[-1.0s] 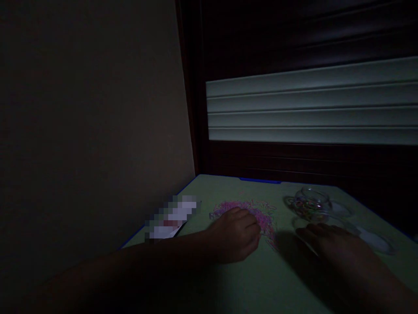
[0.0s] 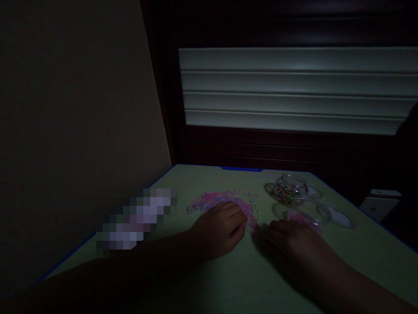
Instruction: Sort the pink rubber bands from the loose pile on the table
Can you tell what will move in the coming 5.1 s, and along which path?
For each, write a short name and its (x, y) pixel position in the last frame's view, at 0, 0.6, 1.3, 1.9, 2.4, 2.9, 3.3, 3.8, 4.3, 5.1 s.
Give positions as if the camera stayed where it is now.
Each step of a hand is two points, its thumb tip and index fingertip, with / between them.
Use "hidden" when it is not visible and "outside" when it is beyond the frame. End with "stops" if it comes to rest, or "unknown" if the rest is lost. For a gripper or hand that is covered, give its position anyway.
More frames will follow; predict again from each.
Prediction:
left hand: (244, 224)/(247, 227) (244, 224)/(247, 227) (249, 234)/(247, 235) (244, 234)/(245, 233) (244, 234)/(247, 232) (244, 232)/(247, 231) (245, 232)/(247, 233) (245, 232)/(247, 232) (249, 233)/(250, 230) (251, 237)/(253, 231)
right hand: (266, 241)/(264, 245) (267, 239)/(264, 245) (267, 239)/(264, 246) (268, 240)/(265, 245) (266, 241)/(263, 247) (266, 240)/(267, 248) (268, 240)/(268, 248) (268, 238)/(269, 247) (269, 239)/(261, 232) (274, 239)/(269, 242)

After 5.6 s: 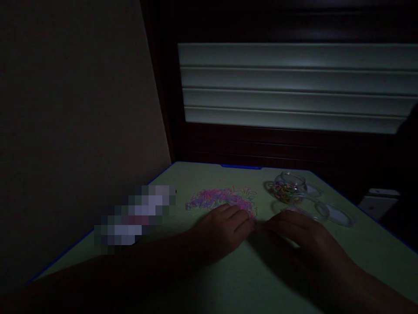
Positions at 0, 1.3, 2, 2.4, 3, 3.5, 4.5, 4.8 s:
small pink rubber band: (259, 222) (271, 217) hidden hidden hidden hidden hidden hidden
right hand: (274, 238)/(265, 239) (285, 225)/(275, 224) (323, 213)/(309, 208) (327, 214)/(314, 213) (327, 215)/(312, 210) (306, 216)/(293, 205) (279, 234)/(276, 240) (278, 233)/(275, 240)

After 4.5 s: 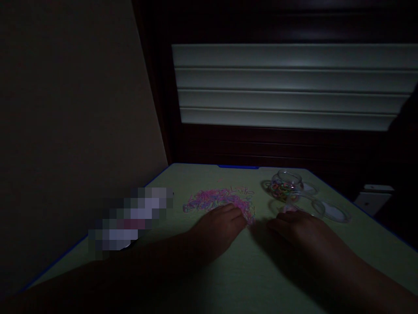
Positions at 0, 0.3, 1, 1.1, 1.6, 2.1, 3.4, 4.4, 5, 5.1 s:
small pink rubber band: hidden hidden hidden hidden hidden (253, 219) (258, 224) (258, 224) (265, 216) (268, 211)
right hand: (276, 233)/(274, 239) (276, 232)/(273, 239) (276, 231)/(273, 239) (276, 231)/(274, 240) (277, 233)/(275, 241) (276, 232)/(267, 233) (275, 234)/(266, 237) (276, 233)/(266, 236) (287, 227)/(275, 226) (290, 223)/(276, 215)

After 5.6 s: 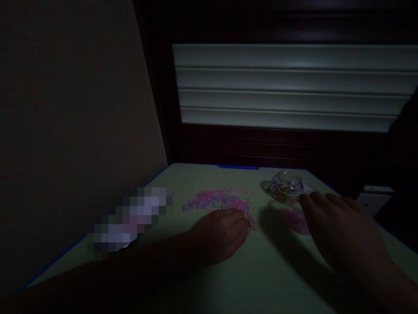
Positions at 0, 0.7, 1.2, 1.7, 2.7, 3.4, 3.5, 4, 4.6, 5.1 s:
left hand: (246, 231)/(246, 234) (246, 232)/(245, 234) (246, 233)/(245, 234) (244, 228)/(242, 231) (247, 225)/(247, 227) (249, 224)/(247, 225) (248, 224)/(247, 226) (247, 222)/(248, 223) (250, 224)/(251, 225) (250, 224)/(250, 227)
right hand: (316, 213)/(304, 210) (324, 215)/(310, 212) (323, 215)/(310, 213) (300, 222)/(288, 220) (280, 237)/(276, 245) (278, 238)/(275, 247) (278, 237)/(275, 246) (277, 239)/(275, 249) (275, 234)/(278, 246) (275, 235)/(276, 246)

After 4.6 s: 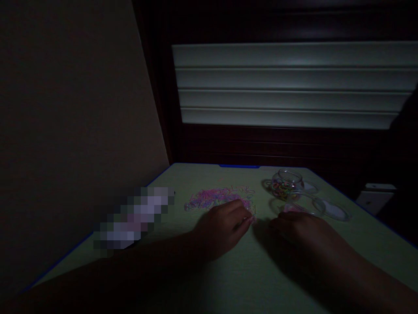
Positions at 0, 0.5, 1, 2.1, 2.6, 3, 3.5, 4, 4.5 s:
small pink rubber band: (253, 219) (252, 220) (253, 226) (257, 223) (259, 221) (260, 220) (267, 213) (266, 215) (289, 192)
left hand: (250, 221)/(252, 222) (251, 221)/(251, 224) (252, 223)/(251, 226) (252, 226)/(252, 227) (252, 225)/(252, 225) (253, 226)/(252, 228) (252, 227)/(252, 228) (251, 230)/(250, 233) (249, 231)/(249, 234)
right hand: (276, 230)/(278, 242) (275, 232)/(276, 242) (268, 244)/(272, 248) (269, 234)/(266, 242) (270, 228)/(263, 233) (273, 223)/(264, 228) (283, 223)/(272, 223) (283, 224)/(274, 227) (305, 207)/(292, 194)

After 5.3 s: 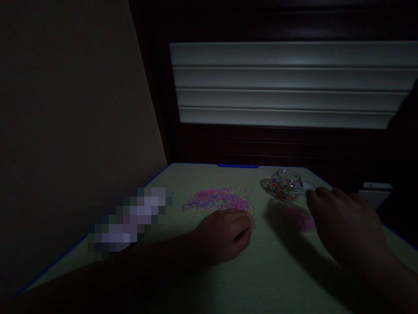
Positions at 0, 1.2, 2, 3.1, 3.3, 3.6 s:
left hand: (248, 232)/(248, 235) (249, 232)/(248, 235) (245, 227)/(245, 230) (242, 229)/(247, 226) (241, 229)/(246, 228) (240, 228)/(243, 230)
right hand: (324, 208)/(314, 209) (293, 222)/(281, 219) (283, 234)/(275, 240) (283, 235)/(274, 241) (281, 234)/(274, 241) (279, 234)/(274, 241)

